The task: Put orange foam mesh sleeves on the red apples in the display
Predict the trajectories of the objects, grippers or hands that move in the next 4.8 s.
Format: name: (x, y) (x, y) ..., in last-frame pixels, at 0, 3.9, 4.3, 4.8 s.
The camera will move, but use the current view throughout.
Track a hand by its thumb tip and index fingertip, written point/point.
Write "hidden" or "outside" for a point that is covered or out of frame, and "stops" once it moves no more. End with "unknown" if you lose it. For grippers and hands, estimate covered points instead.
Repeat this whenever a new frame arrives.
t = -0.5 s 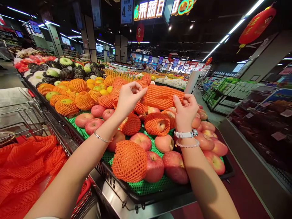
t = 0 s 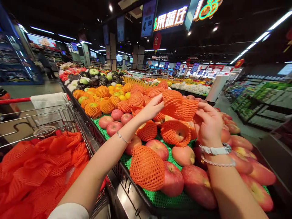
orange foam mesh sleeve: (179, 107) (177, 117) stops
left hand: (175, 101)/(180, 98) (174, 106)/(172, 102) (178, 114)/(173, 112) (173, 107)/(168, 111)
right hand: (191, 111)/(191, 106) (172, 122)/(166, 119) (171, 122)/(168, 123) (175, 122)/(172, 121)

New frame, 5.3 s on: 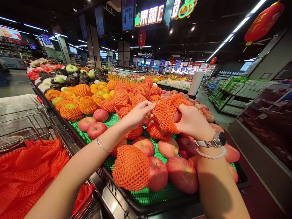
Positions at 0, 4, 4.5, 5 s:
orange foam mesh sleeve: (168, 112) (153, 114) (142, 120) (152, 115)
left hand: (156, 104)/(152, 109) (148, 106)/(150, 106) unknown
right hand: (169, 121)/(173, 118) (150, 120)/(148, 113) (149, 127)/(144, 126) (148, 129)/(146, 120)

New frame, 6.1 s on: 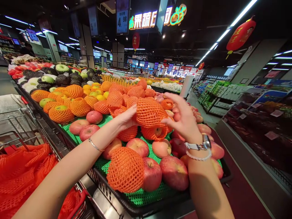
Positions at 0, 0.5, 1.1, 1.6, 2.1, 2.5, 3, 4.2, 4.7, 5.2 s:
orange foam mesh sleeve: (151, 113) (147, 116) (154, 109) (152, 116) (108, 106) (99, 113) (99, 119) (100, 124) stops
red apple: (149, 114) (147, 116) (154, 109) (153, 116) (108, 106) (99, 113) (100, 119) (101, 125) stops
orange foam mesh sleeve: hidden hidden hidden hidden hidden hidden hidden hidden (21, 118) (153, 113)
left hand: (148, 105)/(151, 104) (149, 108)/(147, 101) (163, 125)/(151, 100) (157, 129)/(155, 102) (108, 115)/(108, 96) (92, 118)/(107, 111) (103, 121)/(110, 118) (19, 195)/(21, 189) (5, 112)/(4, 110) (165, 92)/(161, 98)
right hand: (159, 117)/(162, 98) (142, 126)/(146, 104) (165, 102)/(157, 97) (164, 107)/(158, 92) (153, 109)/(156, 95) (150, 113)/(150, 100) (148, 116)/(145, 108) (144, 126)/(141, 119) (146, 121)/(142, 118) (158, 109)/(164, 101)

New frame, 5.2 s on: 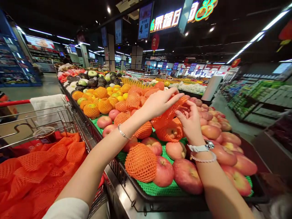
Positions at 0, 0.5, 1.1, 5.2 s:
orange foam mesh sleeve: (169, 114) (175, 112) (165, 111) (171, 113)
red apple: (152, 147) (152, 147) (152, 147) (161, 106)
left hand: (182, 94)/(178, 100) (165, 112)/(174, 92) (162, 100)/(158, 107) (165, 104)/(165, 98)
right hand: (173, 110)/(180, 103) (188, 106)/(190, 105) (172, 113)/(177, 109) (175, 122)/(171, 125)

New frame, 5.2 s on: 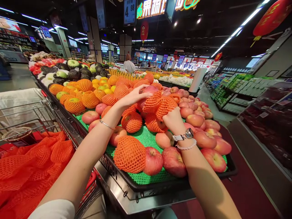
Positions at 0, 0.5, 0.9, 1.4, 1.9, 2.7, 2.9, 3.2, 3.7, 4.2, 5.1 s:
orange foam mesh sleeve: (160, 105) (159, 107) (160, 110) (159, 101) (159, 108) (159, 107) (160, 104) (167, 100) (164, 100) (167, 96) (165, 97)
red apple: (149, 97) (153, 106) (155, 109) (153, 101) (156, 108) (157, 107) (158, 104) (164, 100) (162, 100) (164, 95) (162, 97)
left hand: (153, 95)/(153, 89) (156, 90)/(158, 94) (163, 103)/(159, 99) (151, 89)/(157, 92) (161, 94)/(164, 97) (158, 91)/(168, 95) (158, 86)/(161, 88) (163, 99)/(153, 95) (157, 90)/(154, 93) (168, 110)/(158, 75) (167, 109)/(158, 84)

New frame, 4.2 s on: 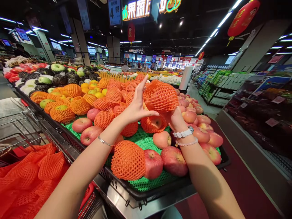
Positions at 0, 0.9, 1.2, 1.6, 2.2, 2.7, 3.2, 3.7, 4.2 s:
orange foam mesh sleeve: (161, 97) (159, 98) (158, 105) (153, 102) (119, 65) (125, 82) (120, 85) stops
red apple: (158, 96) (156, 98) (155, 105) (151, 103) (119, 66) (120, 76) (120, 86) stops
left hand: (163, 112)/(150, 77) (162, 110)/(150, 86) (159, 99)/(160, 98) (148, 90)/(156, 91) (126, 76)/(117, 57) (130, 82)/(122, 74) (109, 87)/(108, 76) (45, 176)/(47, 164) (24, 125)/(26, 126)
right hand: (165, 101)/(162, 97) (174, 96)/(165, 101) (179, 101)/(174, 83) (170, 102)/(172, 81) (155, 104)/(150, 100) (149, 110)/(145, 108) (152, 110)/(148, 107) (147, 116)/(144, 113) (147, 113)/(143, 112)

